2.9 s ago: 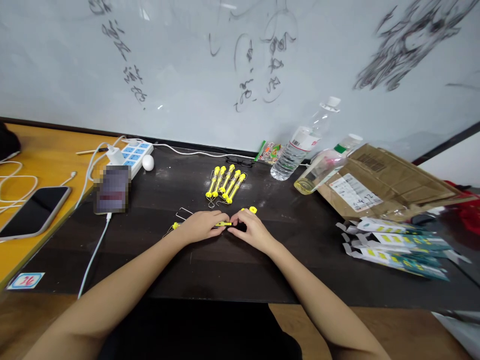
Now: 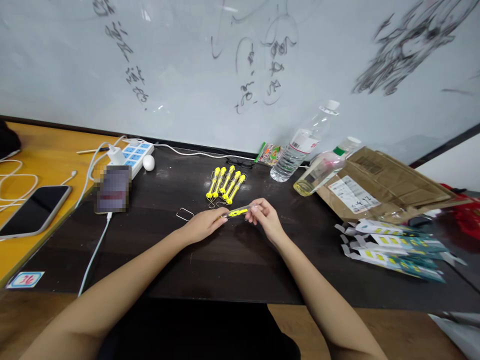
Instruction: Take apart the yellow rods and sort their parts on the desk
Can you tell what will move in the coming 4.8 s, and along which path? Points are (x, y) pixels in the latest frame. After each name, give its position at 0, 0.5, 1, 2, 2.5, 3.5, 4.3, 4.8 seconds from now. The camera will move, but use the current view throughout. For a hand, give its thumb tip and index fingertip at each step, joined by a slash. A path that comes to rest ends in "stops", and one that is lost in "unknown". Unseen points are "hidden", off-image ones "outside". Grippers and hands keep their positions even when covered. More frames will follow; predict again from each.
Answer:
long yellow rod: (226, 215) (224, 216) (215, 224) (209, 225) (210, 229) (214, 230) (215, 221) (216, 221)
clear plastic tube: (238, 211) (240, 213) (279, 198) (252, 195) (253, 196) (258, 197) stops
short yellow plastic pin: (239, 212) (239, 212) (229, 219) (226, 208) (225, 209) (234, 220) stops
left hand: (272, 214)/(277, 210) (273, 215)/(277, 209) (271, 207)/(275, 207) (269, 204)/(273, 201) (270, 205)/(273, 200) (274, 217)/(280, 205) (276, 215)/(275, 214) (276, 216)/(274, 215)
right hand: (298, 201)/(299, 202) (292, 209)/(292, 200) (333, 185)/(328, 188) (306, 199)/(306, 190) (305, 199)/(302, 191) (283, 217)/(280, 211) (285, 215)/(281, 214) (283, 216)/(278, 216)

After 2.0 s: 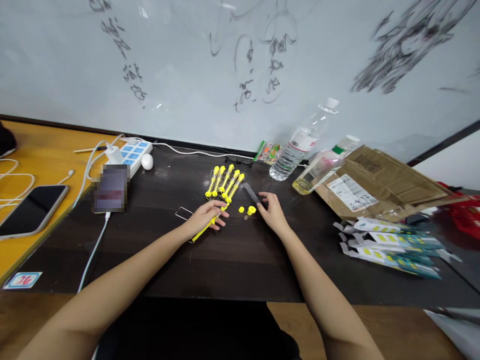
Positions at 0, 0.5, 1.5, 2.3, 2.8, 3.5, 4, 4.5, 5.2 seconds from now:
long yellow rod: (209, 224) (209, 228) (213, 229) (214, 220) (215, 221) (215, 221) (217, 223) (224, 224) (216, 216)
short yellow plastic pin: (225, 207) (224, 208) (233, 219) (235, 216) (235, 217) (235, 218) (233, 223) (234, 226) (258, 202)
left hand: (269, 203)/(272, 200) (269, 203)/(273, 199) (273, 216)/(280, 204) (275, 214)/(274, 213) (276, 215)/(273, 214) (275, 215)/(272, 216) (273, 217)/(274, 217) (274, 219)/(276, 220) (271, 211)/(274, 206)
right hand: (305, 198)/(305, 189) (304, 197)/(301, 190) (282, 215)/(279, 210) (284, 213)/(280, 213) (283, 215)/(278, 214) (281, 215)/(280, 219) (281, 215)/(283, 223) (280, 217)/(287, 225) (305, 201)/(307, 206)

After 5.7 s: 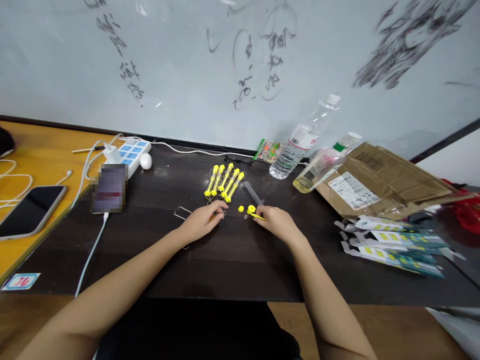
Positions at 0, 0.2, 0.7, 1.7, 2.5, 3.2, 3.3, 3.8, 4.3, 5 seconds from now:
long yellow rod: (214, 217) (215, 217) (215, 218) (218, 223) (219, 215) (219, 218) (219, 217) (225, 228) stops
metal wire hook: hidden hidden hidden (213, 241) (225, 227) (235, 215) (235, 213) (237, 225) (233, 220) (233, 218)
yellow plastic end cap: hidden hidden hidden (220, 234) (226, 222) hidden hidden hidden hidden hidden
left hand: (268, 210)/(273, 203) (266, 211)/(273, 203) (267, 214)/(277, 201) (268, 201)/(264, 203) (259, 193)/(260, 194) (272, 214)/(277, 212) (272, 214)/(277, 212) (275, 224)/(278, 225) (274, 221)/(282, 204) (271, 221)/(277, 206)
right hand: (302, 213)/(306, 213) (303, 212)/(304, 210) (300, 205)/(301, 205) (263, 235)/(267, 229) (277, 216)/(276, 224) (284, 209)/(283, 218) (288, 206)/(286, 217) (285, 207)/(286, 219) (277, 215)/(282, 228) (273, 222)/(279, 238)

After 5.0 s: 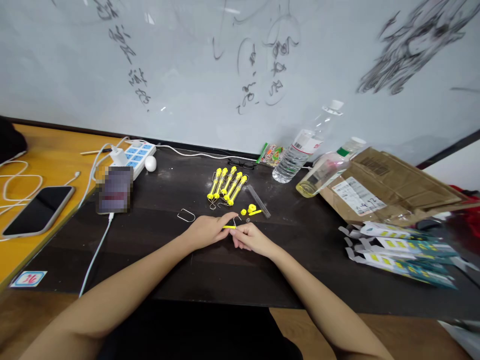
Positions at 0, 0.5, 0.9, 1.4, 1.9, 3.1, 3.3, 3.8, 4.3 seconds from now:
left hand: (273, 224)/(280, 209) (275, 223)/(283, 208) (277, 223)/(283, 209) (275, 221)/(283, 207) (275, 221)/(280, 206) (275, 220)/(273, 221) (274, 220)/(272, 222) (275, 220)/(272, 220) (274, 220)/(278, 213)
right hand: (276, 224)/(282, 241) (276, 224)/(281, 241) (276, 224)/(281, 240) (279, 220)/(284, 237) (278, 219)/(284, 237) (276, 218)/(284, 236) (276, 219)/(284, 236) (277, 218)/(279, 236) (277, 215)/(275, 232)

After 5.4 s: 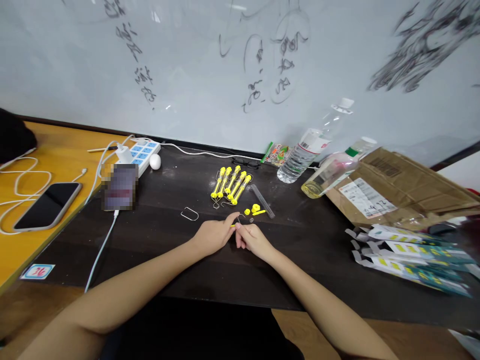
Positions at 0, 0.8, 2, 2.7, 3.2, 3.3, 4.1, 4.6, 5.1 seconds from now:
long yellow rod: (233, 226) (235, 224) hidden (232, 222) (232, 222) (233, 222) (235, 222) (234, 223) (228, 212)
left hand: (278, 221)/(282, 208) (281, 221)/(277, 222) (279, 218)/(278, 215) (277, 219)/(280, 206) (280, 220)/(281, 211) (279, 220)/(280, 212) (278, 217)/(276, 217) (279, 220)/(276, 223) (273, 209)/(273, 215)
right hand: (282, 217)/(283, 242) (284, 218)/(289, 240) (282, 215)/(282, 226) (283, 221)/(285, 228) (284, 221)/(285, 229) (284, 220)/(284, 229) (283, 216)/(283, 228) (283, 220)/(288, 227) (286, 215)/(286, 224)

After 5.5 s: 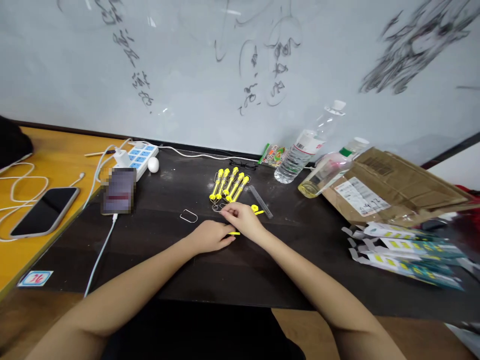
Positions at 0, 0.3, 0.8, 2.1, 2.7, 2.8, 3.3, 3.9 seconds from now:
long yellow rod: (233, 233) (234, 237) (231, 228) (240, 219) (231, 208) (229, 201) (232, 206) (236, 216)
metal wire hook: (217, 208) (195, 213) (194, 220) hidden hidden hidden hidden hidden
yellow plastic end cap: hidden hidden hidden (233, 217) (248, 213) (258, 208) (259, 215) (260, 216)
left hand: (279, 232)/(279, 228) (277, 232)/(279, 233) (276, 222)/(282, 220) (273, 215)/(276, 212) (263, 200)/(265, 200) (260, 195)/(261, 197) (263, 198)/(262, 202) (271, 208)/(269, 211)
right hand: (268, 207)/(267, 210) (248, 206)/(246, 207) (281, 214)/(274, 211) (284, 219)/(283, 212) (293, 212)/(295, 210) (301, 206)/(306, 203) (303, 213)/(307, 213) (307, 204)/(307, 206)

